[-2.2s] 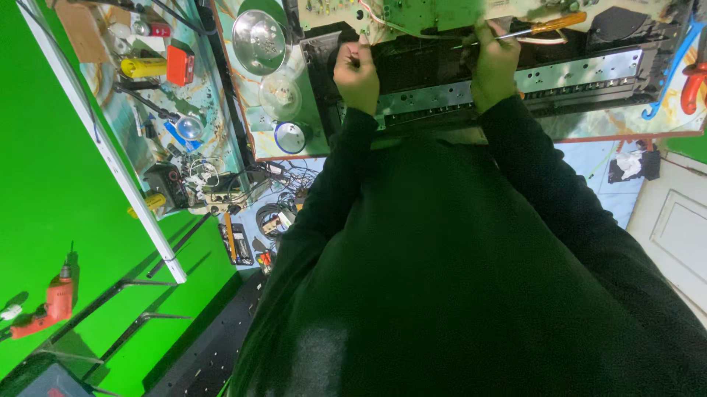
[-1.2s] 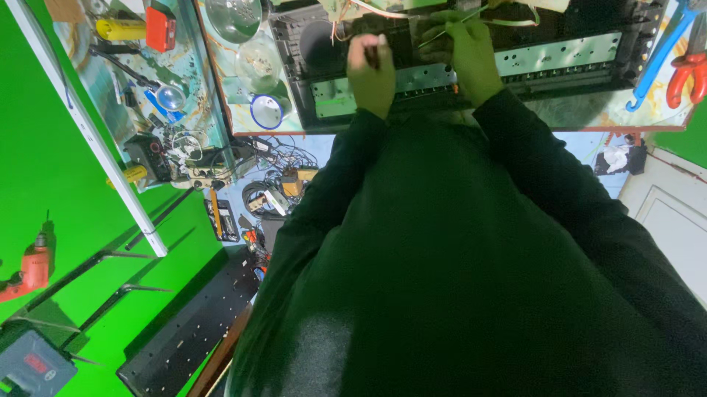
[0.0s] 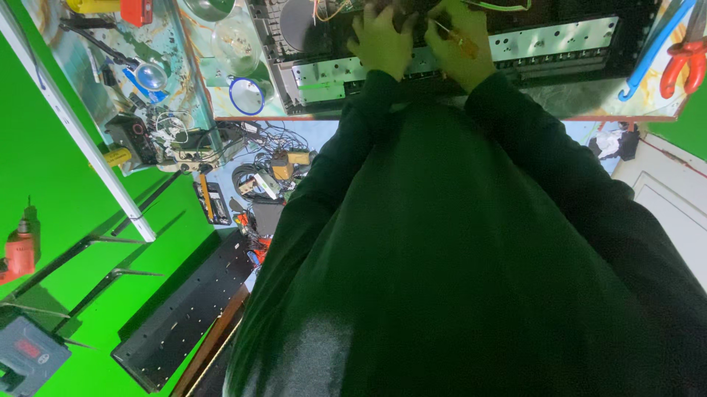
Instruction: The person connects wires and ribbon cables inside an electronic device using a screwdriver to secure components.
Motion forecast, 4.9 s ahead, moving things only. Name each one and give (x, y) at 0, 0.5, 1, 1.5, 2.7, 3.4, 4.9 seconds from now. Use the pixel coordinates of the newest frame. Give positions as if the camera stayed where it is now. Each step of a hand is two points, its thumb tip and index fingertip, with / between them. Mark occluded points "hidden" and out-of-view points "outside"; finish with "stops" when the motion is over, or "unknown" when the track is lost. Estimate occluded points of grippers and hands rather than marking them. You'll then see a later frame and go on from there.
yellow-handled screwdriver: (460, 41) (458, 36) (450, 25) hidden hidden hidden hidden
left hand: (414, 18)/(399, 10) (417, 21)/(406, 12) (419, 35)/(412, 27) (446, 30)/(449, 9) (459, 37)/(457, 13) (458, 39)/(464, 17) (444, 13)/outside
right hand: (426, 23)/(430, 18) (429, 26)/(432, 17) (435, 23)/(437, 14) (438, 37)/(431, 16) (456, 39)/(464, 16) (476, 37)/(481, 7) outside

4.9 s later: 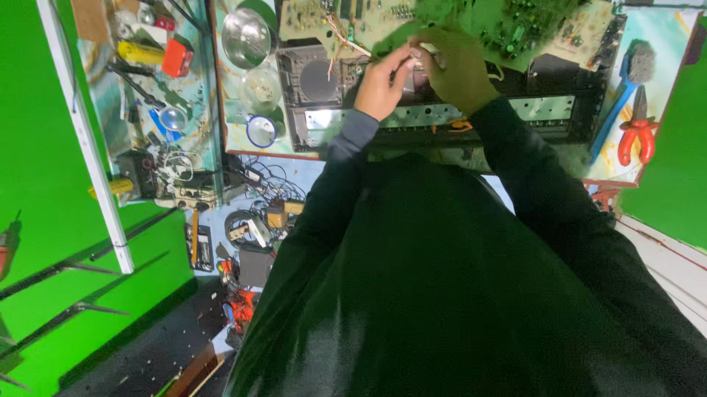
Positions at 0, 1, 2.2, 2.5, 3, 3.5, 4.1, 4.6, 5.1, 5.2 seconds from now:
left hand: (413, 63)/(411, 42) (410, 72)/(409, 49) (405, 77)/(409, 58) (407, 78)/(410, 64) (411, 79)/(410, 60) (415, 68)/(407, 53) (399, 82)/(400, 73) (408, 99)/(407, 88) stops
right hand: (418, 50)/(416, 40) (407, 60)/(405, 48) (405, 75)/(421, 67) (406, 73)/(412, 65) (400, 75)/(417, 51) (435, 74)/(434, 67) (422, 73)/(421, 69) (423, 74)/(425, 74) (418, 77)/(422, 82) (420, 78)/(424, 82)

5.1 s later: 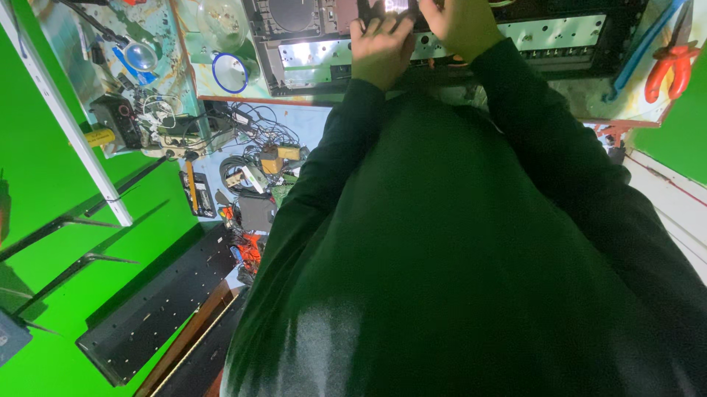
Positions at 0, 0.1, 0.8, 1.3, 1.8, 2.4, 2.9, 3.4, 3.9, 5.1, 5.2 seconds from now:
left hand: (412, 31)/(406, 20) (412, 29)/(407, 17) (410, 32)/(407, 14) (409, 26)/(406, 13) (410, 30)/(406, 15) (413, 28)/(408, 13) (410, 27)/(407, 12) (410, 30)/(405, 16) (412, 29)/(406, 17) (364, 10)/(379, 43) (357, 20)/(374, 51)
right hand: (423, 1)/(427, 9) (425, 2)/(430, 8) outside/(429, 9) (422, 13)/(424, 17) (424, 1)/(430, 10) (423, 3)/(429, 12) (426, 6)/(432, 15) (429, 16)/(433, 18) (432, 8)/(435, 15) (409, 90)/(409, 72) (405, 96)/(402, 79)

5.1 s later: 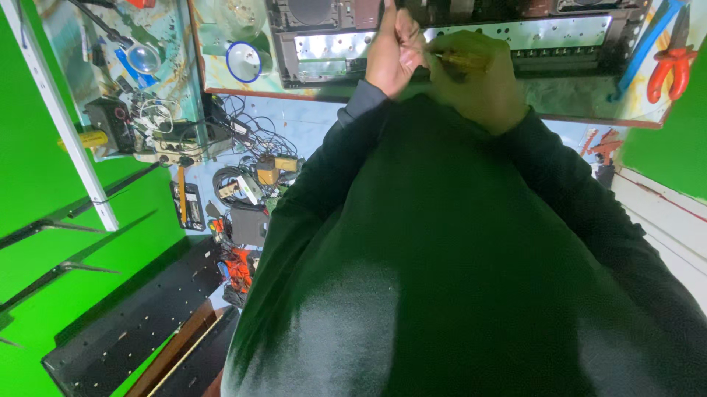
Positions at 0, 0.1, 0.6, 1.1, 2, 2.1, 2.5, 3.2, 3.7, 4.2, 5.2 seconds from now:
yellow-handled screwdriver: (455, 58) (446, 65) (453, 108) (482, 125) outside outside outside outside outside outside (617, 181)
left hand: (388, 3)/(399, 35) (380, 11)/(394, 42) (404, 97)/(417, 110) (456, 138)/(443, 164) outside outside outside outside outside outside (616, 170)/(664, 168)
right hand: (434, 67)/(435, 49) (430, 73)/(427, 56) (423, 119)/(434, 119) (463, 174)/(467, 176) outside outside outside outside outside outside outside

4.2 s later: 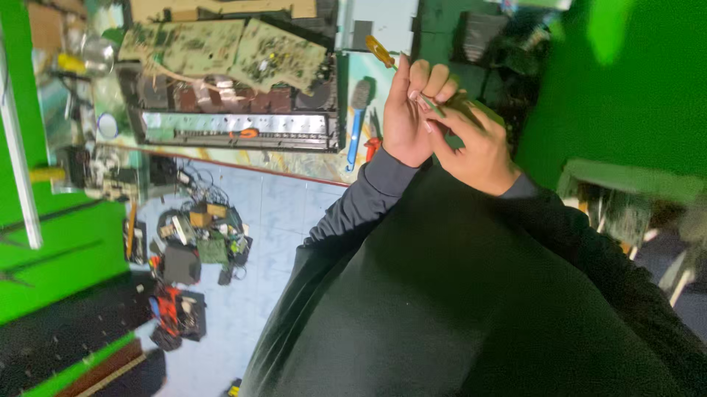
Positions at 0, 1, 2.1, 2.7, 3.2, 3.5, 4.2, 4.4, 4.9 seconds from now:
yellow-handled screwdriver: (393, 64) (201, 119) (313, 75) (318, 66) (308, 57) (301, 64) (247, 128) (238, 132) (225, 122)
left hand: (400, 56)/(412, 95) (198, 111)/(220, 110) (319, 71)/(341, 76) (320, 76)/(336, 71) (314, 73)/(323, 69) (311, 87)/(323, 84) (257, 161)/(266, 156) (253, 166)/(265, 161) (231, 166)/(244, 165)
right hand: (431, 123)/(430, 107) (223, 110)/(219, 103) (304, 56)/(302, 53) (327, 52)/(325, 50) (309, 70)/(310, 74) (304, 73)/(307, 74) (250, 150)/(250, 149) (239, 154)/(239, 152) (220, 159)/(222, 158)

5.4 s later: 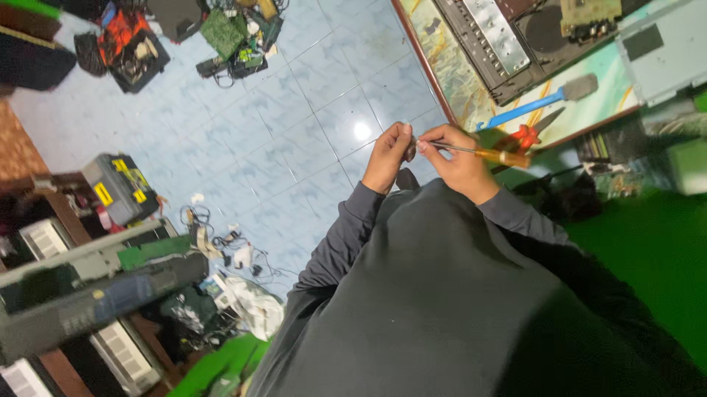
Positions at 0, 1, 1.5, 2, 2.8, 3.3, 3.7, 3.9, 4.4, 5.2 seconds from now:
yellow-handled screwdriver: (482, 153) (452, 74) (393, 28) outside outside outside outside outside outside outside
left hand: (407, 126)/(409, 145) (384, 35)/(385, 56) outside outside outside outside outside outside outside outside
right hand: (421, 145)/(424, 140) (394, 52)/(396, 47) outside outside outside outside outside outside outside outside

